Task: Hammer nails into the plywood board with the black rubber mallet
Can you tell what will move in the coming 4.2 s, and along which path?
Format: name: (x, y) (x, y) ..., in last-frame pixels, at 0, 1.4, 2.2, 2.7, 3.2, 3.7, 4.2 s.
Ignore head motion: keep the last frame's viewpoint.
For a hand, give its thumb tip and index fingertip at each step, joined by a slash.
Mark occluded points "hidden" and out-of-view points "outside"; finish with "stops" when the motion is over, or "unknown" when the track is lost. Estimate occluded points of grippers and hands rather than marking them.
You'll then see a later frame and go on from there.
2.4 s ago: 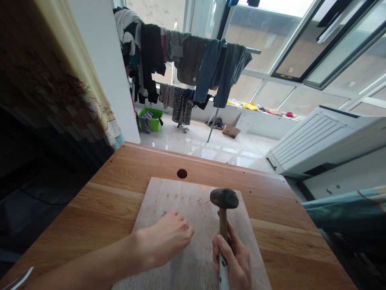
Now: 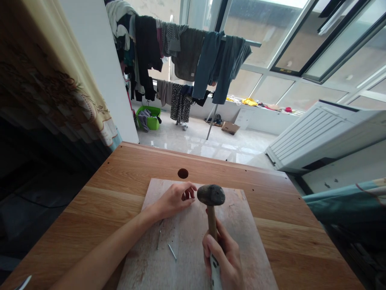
black rubber mallet: (212, 222) (215, 222) (215, 222) (214, 222) (206, 222) (198, 223) (197, 223)
left hand: (192, 200)/(197, 194) (167, 214)/(171, 218) (185, 195)/(188, 196) (186, 197)/(187, 199) (187, 199)/(188, 197) (184, 198)/(190, 192) (184, 198)/(190, 192)
right hand: (209, 232)/(204, 213) (212, 230)/(209, 212) (212, 230)/(210, 211) (211, 231)/(208, 212) (204, 233)/(200, 214) (197, 234)/(192, 212) (196, 235)/(192, 214)

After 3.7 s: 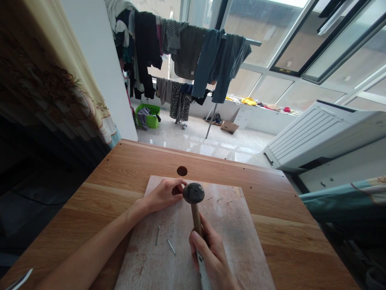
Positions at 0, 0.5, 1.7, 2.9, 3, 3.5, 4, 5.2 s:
black rubber mallet: (196, 218) (196, 219) (216, 218) (213, 217) (212, 217) (193, 210) (187, 213) (199, 213)
silver nail: (171, 246) (171, 246) hidden (174, 191) (175, 190) (177, 192) (175, 192) (175, 195)
left hand: (183, 195)/(188, 189) (182, 194)/(188, 189) (171, 247)/(179, 249) (176, 192)/(178, 193) (176, 193)/(178, 194) (174, 194)/(178, 192) (173, 194)/(182, 186) (159, 246)/(163, 243)
right hand: (195, 229)/(191, 209) (194, 230)/(190, 210) (213, 225)/(211, 206) (208, 225)/(207, 208) (207, 225)/(206, 208) (189, 218)/(187, 202) (185, 223)/(183, 206) (194, 222)/(193, 205)

